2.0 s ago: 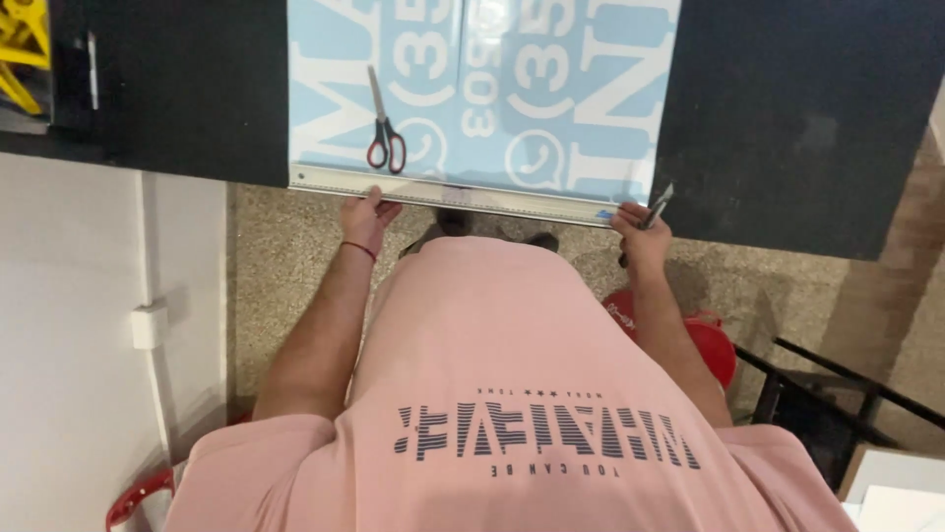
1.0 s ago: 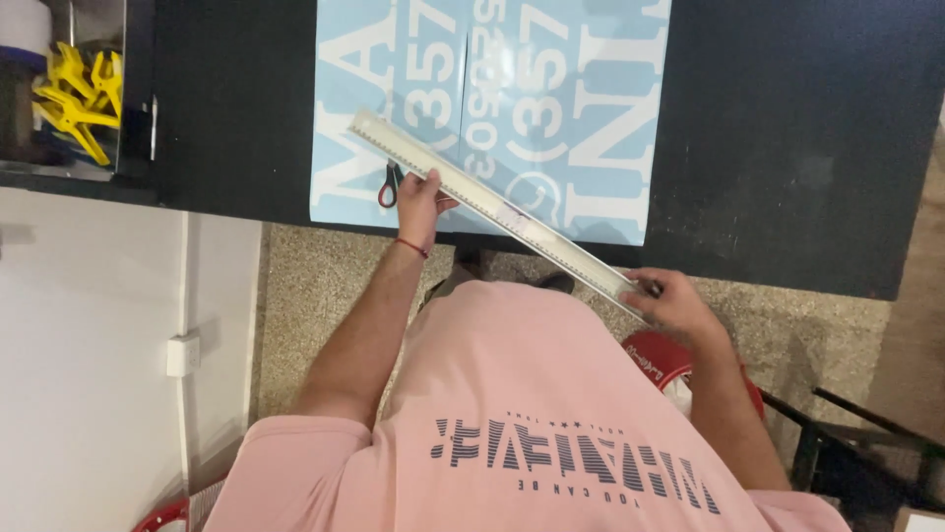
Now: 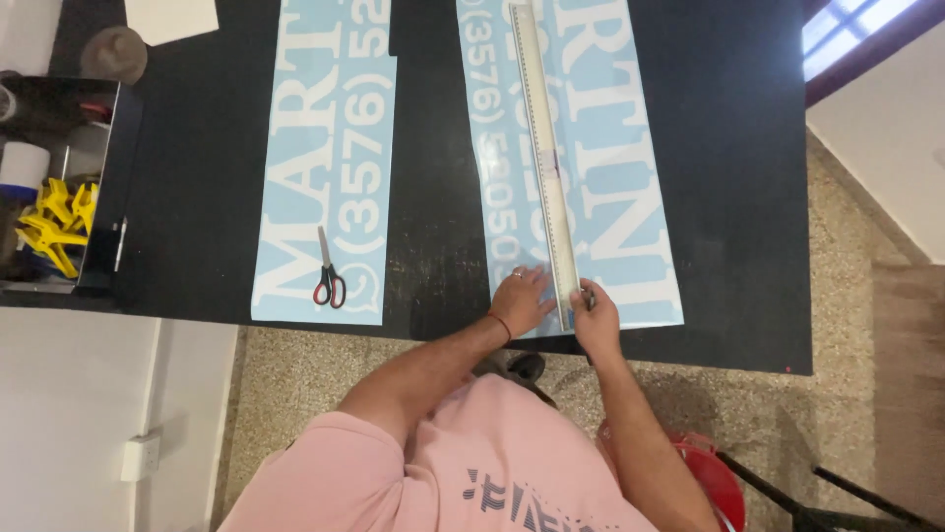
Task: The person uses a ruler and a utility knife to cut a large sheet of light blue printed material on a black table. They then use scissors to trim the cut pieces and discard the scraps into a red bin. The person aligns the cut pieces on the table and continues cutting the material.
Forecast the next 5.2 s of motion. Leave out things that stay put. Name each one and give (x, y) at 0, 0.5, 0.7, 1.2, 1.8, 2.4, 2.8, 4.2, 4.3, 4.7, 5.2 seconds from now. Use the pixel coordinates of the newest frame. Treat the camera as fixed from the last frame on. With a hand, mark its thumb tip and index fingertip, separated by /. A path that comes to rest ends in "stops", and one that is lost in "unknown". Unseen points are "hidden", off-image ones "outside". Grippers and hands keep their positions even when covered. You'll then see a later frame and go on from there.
long metal ruler: (543, 166) (503, 103) (498, 83) (494, 80) (496, 83) (494, 94) (496, 77) (509, 79) stops
gray utility knife: (588, 299) (535, 212) (527, 195) (528, 198) (530, 204) (566, 203) (586, 182) outside (513, 3) (524, 112) (539, 230)
left hand: (557, 300)/(551, 273) (487, 117)/(490, 115) (501, 35)/(493, 20) (481, 33)/(483, 15) (482, 28)/(482, 9) (480, 30)/(482, 22) (510, 58)/(496, 29) (508, 117)/(501, 35) (508, 118)/(501, 36) (508, 116)/(500, 34) (508, 106)/(503, 84)
right hand: (574, 290)/(582, 280) (527, 207)/(532, 201) (516, 186)/(523, 180) (518, 195)/(526, 189) (517, 198)/(525, 195) (554, 195)/(559, 190) (581, 188)/(585, 166) (528, 6)/(524, 10) (526, 19)/(522, 24) (529, 126)/(528, 111) (545, 254)/(549, 234)

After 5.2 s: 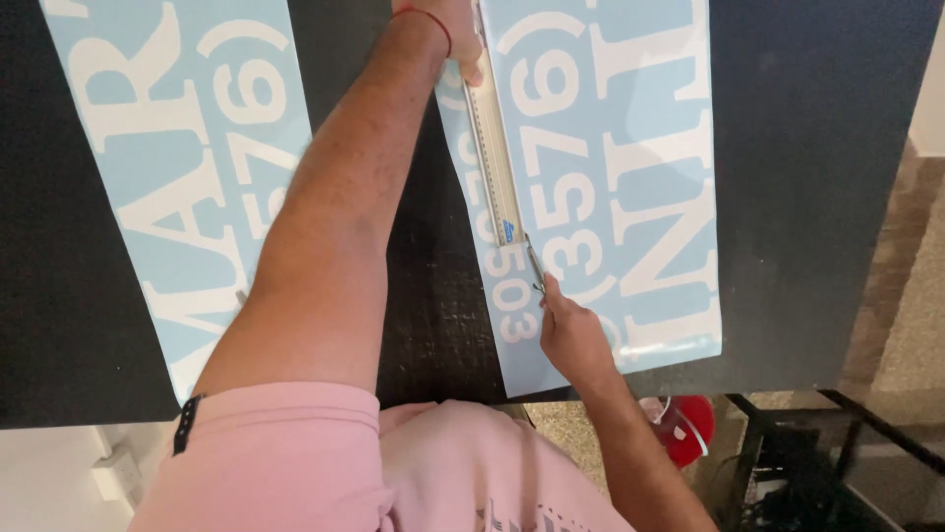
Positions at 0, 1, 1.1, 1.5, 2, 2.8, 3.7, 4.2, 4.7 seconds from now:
long metal ruler: (475, 41) (477, 69) (478, 76) (474, 70) (489, 144) (526, 264) (521, 261) (516, 257) (515, 268)
gray utility knife: (537, 270) (536, 256) (536, 250) (538, 255) (548, 262) (549, 263) (544, 278) (580, 457) (605, 316)
left hand: (478, 82)/(465, 36) (521, 302)/(501, 209) (521, 315)/(505, 232) (517, 214)/(491, 195) (507, 244)/(493, 230) (529, 249)/(512, 212) (524, 281)/(515, 192) (521, 274)/(512, 187) (521, 365)/(500, 268)
right hand: (549, 310)/(550, 273) (547, 289)/(544, 258) (546, 284)/(543, 254) (551, 284)/(544, 261) (558, 293)/(549, 283) (566, 299)/(550, 289) (550, 309)/(553, 300) (601, 497)/(576, 447) (613, 338)/(622, 326)

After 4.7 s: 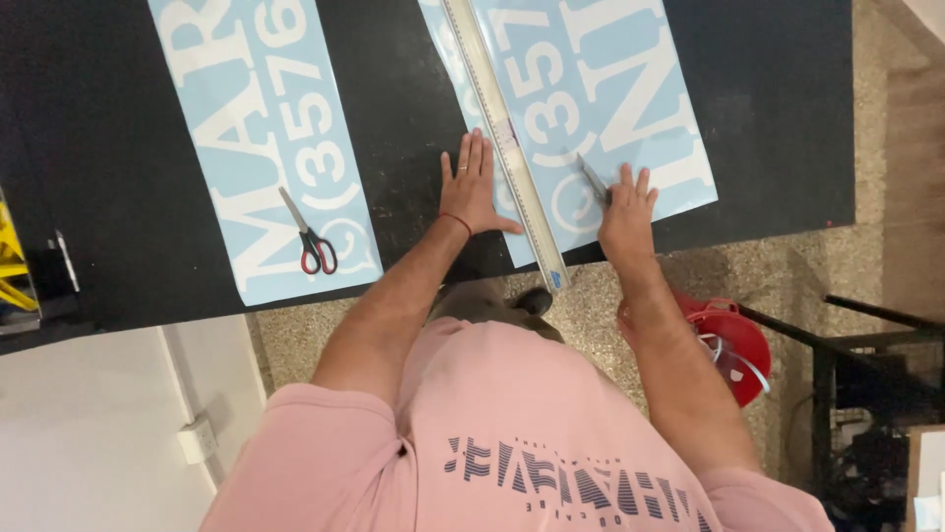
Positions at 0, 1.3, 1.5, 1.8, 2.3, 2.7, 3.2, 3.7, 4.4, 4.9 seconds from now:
long metal ruler: (501, 136) (527, 142) (549, 140) (651, 93) (660, 61) stops
gray utility knife: (596, 182) (536, 234) (589, 217) (680, 178) (563, 46) (569, 32) (568, 32) (563, 54) stops
large light blue printed sheet: (579, 66) (579, 66) (579, 66) (579, 66) outside outside outside (607, 45) stops
narrow light blue phone-number strip: hidden (489, 108) (490, 94) (477, 64) (481, 47) (475, 42) (432, 49) (428, 54) (498, 225) (488, 276)
left hand: (521, 233)/(488, 141) (499, 100)/(484, 52) (484, 60)/outside (470, 34)/outside (479, 15)/outside (464, 20)/outside (424, 26)/outside (397, 19)/outside (422, 176)/(410, 158) (333, 220)/(312, 196)
right hand: (608, 203)/(613, 188) (528, 251)/(564, 241) (559, 244)/(587, 233) (639, 195)/(674, 189) (536, 69)/(575, 40) (538, 72)/(580, 39) (540, 70)/(582, 40) (503, 215)/(530, 170) (651, 340)/(655, 327) (682, 366)/(682, 355)

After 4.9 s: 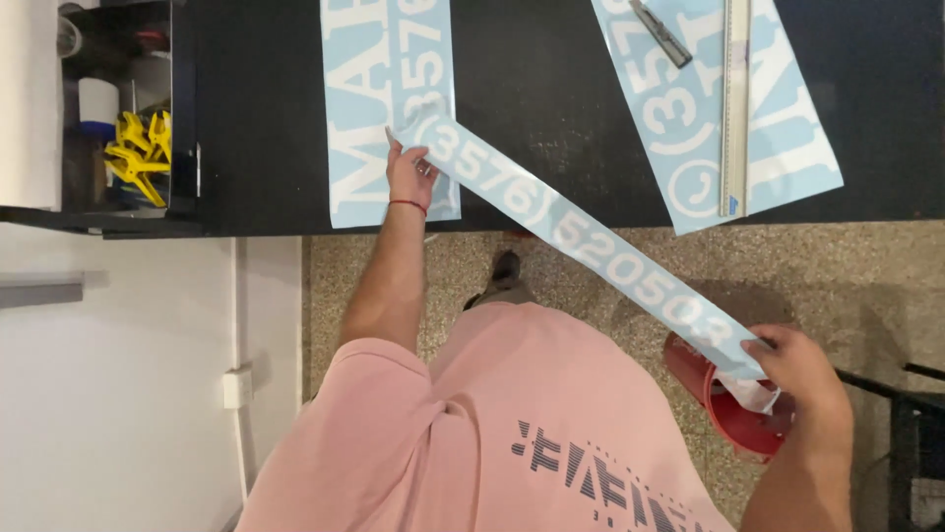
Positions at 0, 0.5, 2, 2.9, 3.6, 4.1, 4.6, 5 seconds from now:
red and black scissors: (391, 169) (391, 169) (584, 163) (618, 178) (594, 122) (576, 109) outside (646, 81)
narrow light blue phone-number strip: (558, 222) (503, 137) (492, 125) (518, 165) (509, 129) outside (507, 31) (474, 37)
left hand: (425, 152)/(411, 132) (368, 135)/(361, 130) (505, 87)/(496, 101) (579, 145)/(553, 155) (562, 105)/(555, 108) outside (547, 93)/(534, 105) (471, 49)/(493, 42)
right hand: (749, 340)/(748, 333) (635, 147)/(639, 125) (562, 213)/(572, 166) (608, 231)/(607, 200) (579, 171)/(586, 156) (533, 147)/(553, 129) (559, 15)/outside (587, 128)/(617, 106)

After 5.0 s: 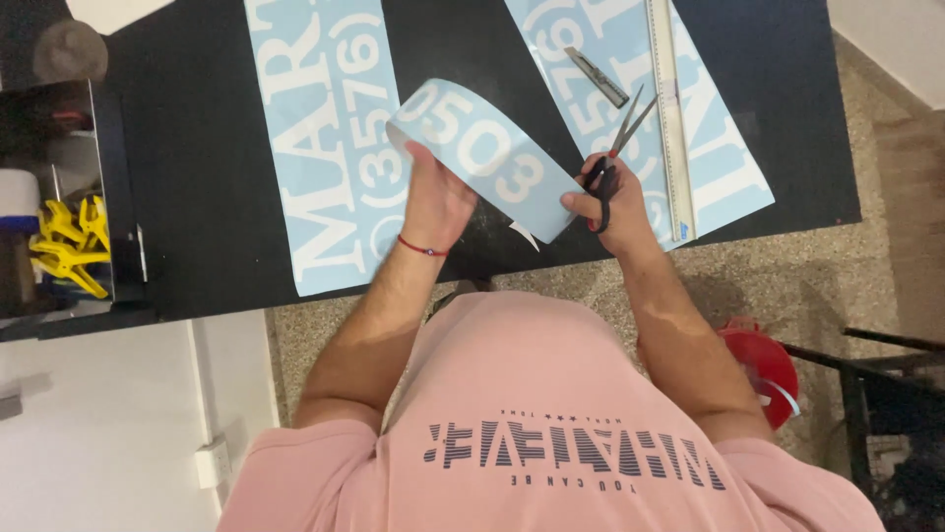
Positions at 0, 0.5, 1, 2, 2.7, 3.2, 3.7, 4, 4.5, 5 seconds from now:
red and black scissors: (613, 154) (574, 198) (571, 201) (551, 213) (509, 167) stops
narrow light blue phone-number strip: (443, 121) (490, 125) (494, 151) (474, 180) (363, 138) (392, 135) (426, 145) (454, 156) (534, 195) (687, 313)
small pointed vinyl scrap: (524, 235) (524, 235) (524, 235) (524, 235) (524, 235) (540, 257) (557, 224) hidden hidden hidden
square light blue vinyl scrap: hidden hidden hidden (592, 195) (592, 195) (592, 195) (592, 195) (584, 197) (651, 303) (758, 420)
left hand: (442, 136)/(462, 125) (525, 127)/(522, 117) (557, 152)/(543, 152) (520, 197)/(508, 198) (397, 150)/(365, 125) (413, 157)/(389, 124) (461, 182)/(443, 152) (486, 196)/(472, 163) (555, 241)/(547, 197) (682, 387)/(697, 346)
right hand: (561, 195)/(585, 170) (550, 238)/(546, 209) (542, 235)/(545, 220) (531, 235)/(535, 237) (533, 194)/(529, 169) (539, 282)/(538, 277) (562, 239)/(560, 234) (579, 225)/(580, 221) (638, 320)/(651, 315) (733, 412)/(738, 418)

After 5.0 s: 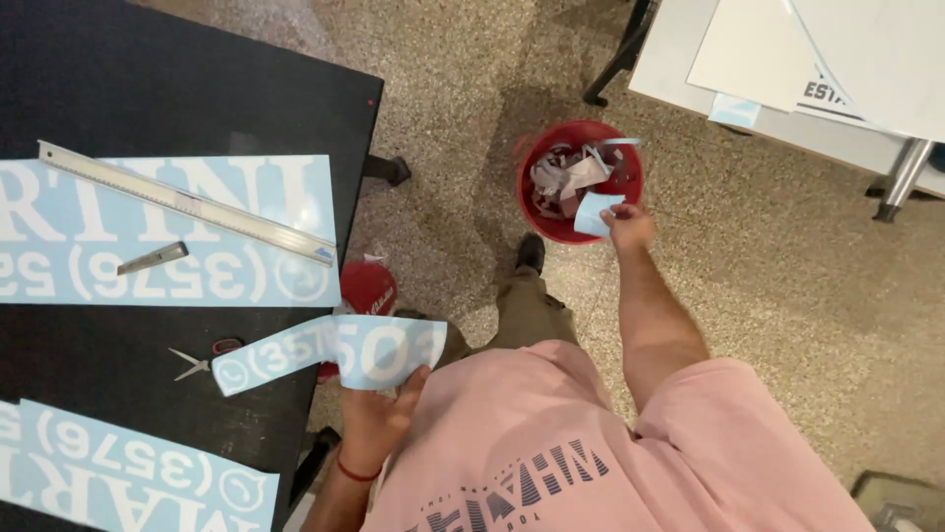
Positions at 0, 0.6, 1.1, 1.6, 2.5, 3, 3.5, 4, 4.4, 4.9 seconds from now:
long metal ruler: (186, 202) (186, 202) (186, 202) (186, 202) (186, 202) (186, 202) (186, 202) (186, 202) (186, 202) (213, 218)
narrow light blue phone-number strip: (351, 347) (402, 272) (460, 166) (452, 107) (637, 101) outside outside outside outside hidden
bunch of white-backed sheets: (827, 59) (827, 59) (827, 59) (791, 33) outside outside outside outside outside hidden
left hand: (427, 378)/(397, 343) (496, 327)/(454, 266) (394, 142)/(363, 96) (628, 101)/(580, 68) (843, 13)/outside outside (753, 110)/(753, 70) (583, 270)/(575, 267) (508, 447)/(508, 450) (509, 495)/(526, 474)
right hand: (599, 212)/(610, 208) (482, 282)/(486, 264) (700, 290)/(713, 277) outside outside outside outside (761, 32)/outside (540, 300)/(525, 274) (348, 278)/(334, 232)

